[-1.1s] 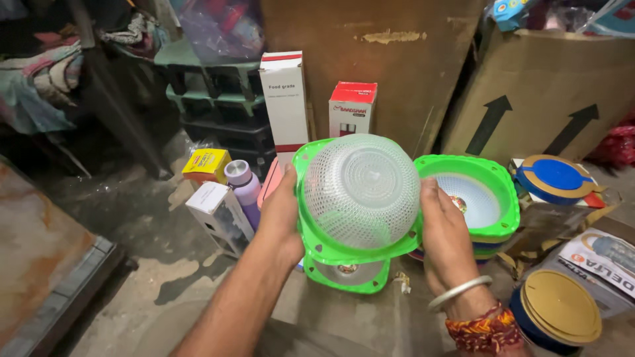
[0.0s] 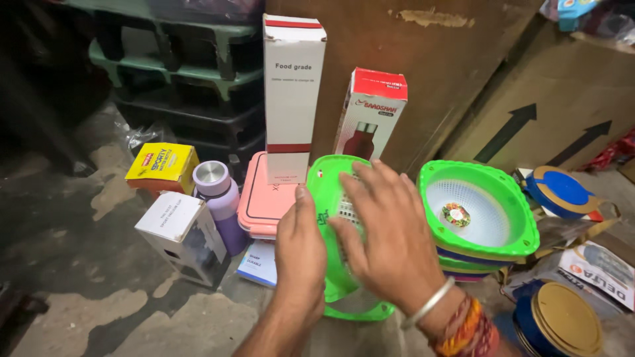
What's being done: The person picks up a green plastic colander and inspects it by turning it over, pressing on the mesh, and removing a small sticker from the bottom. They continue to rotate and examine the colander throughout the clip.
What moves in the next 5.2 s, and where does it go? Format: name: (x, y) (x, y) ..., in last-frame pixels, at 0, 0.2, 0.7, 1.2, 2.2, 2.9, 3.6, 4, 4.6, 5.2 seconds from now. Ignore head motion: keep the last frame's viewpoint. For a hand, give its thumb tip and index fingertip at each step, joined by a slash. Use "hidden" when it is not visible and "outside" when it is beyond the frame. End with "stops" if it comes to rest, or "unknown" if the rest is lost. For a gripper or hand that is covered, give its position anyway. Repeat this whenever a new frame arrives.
green plastic colander with clear mesh: (347, 230) (359, 231) (367, 237) (367, 236) (362, 237) (362, 239) (366, 242) (369, 245) (368, 236) (374, 243)
left hand: (297, 191)/(330, 196) (304, 194)/(335, 197) (321, 196)/(350, 211) (311, 203)/(339, 216) (309, 204)/(337, 208) (303, 206)/(330, 208) (308, 209)/(336, 212) (320, 209)/(353, 212) (312, 203)/(346, 207) (315, 210)/(345, 224)
right hand: (338, 223)/(350, 179) (353, 180)/(363, 162) (357, 223)/(360, 189) (336, 276)/(332, 238) (335, 265)/(331, 231) (331, 276)/(327, 240) (332, 283)/(328, 245) (378, 207)/(383, 183) (427, 188)/(400, 186) (341, 277)/(331, 243)

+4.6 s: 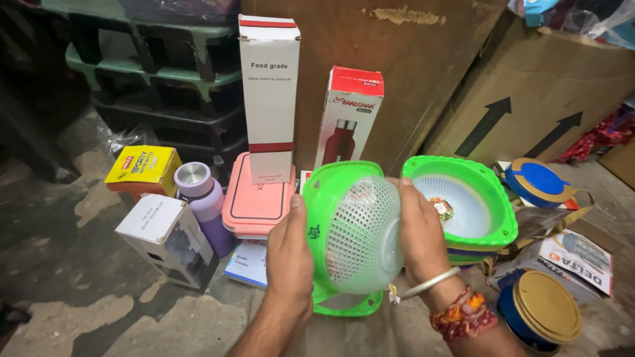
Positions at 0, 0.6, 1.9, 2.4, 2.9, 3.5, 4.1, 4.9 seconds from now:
green plastic colander with clear mesh: (351, 232) (357, 238) (330, 196) (353, 206) (361, 216) (354, 218) (355, 225) (372, 235)
left hand: (294, 201)/(329, 204) (298, 208)/(329, 221) (254, 203)/(296, 185) (399, 284)/(349, 272) (353, 236)/(337, 215) (306, 219)/(317, 203) (317, 225)/(315, 194) (327, 235)/(329, 206)
right hand: (408, 183)/(383, 182) (324, 273)/(313, 240) (378, 241)/(358, 224) (428, 192)/(393, 187) (427, 227)/(404, 194) (411, 224)/(407, 198) (337, 308)/(344, 270) (344, 268)/(360, 228)

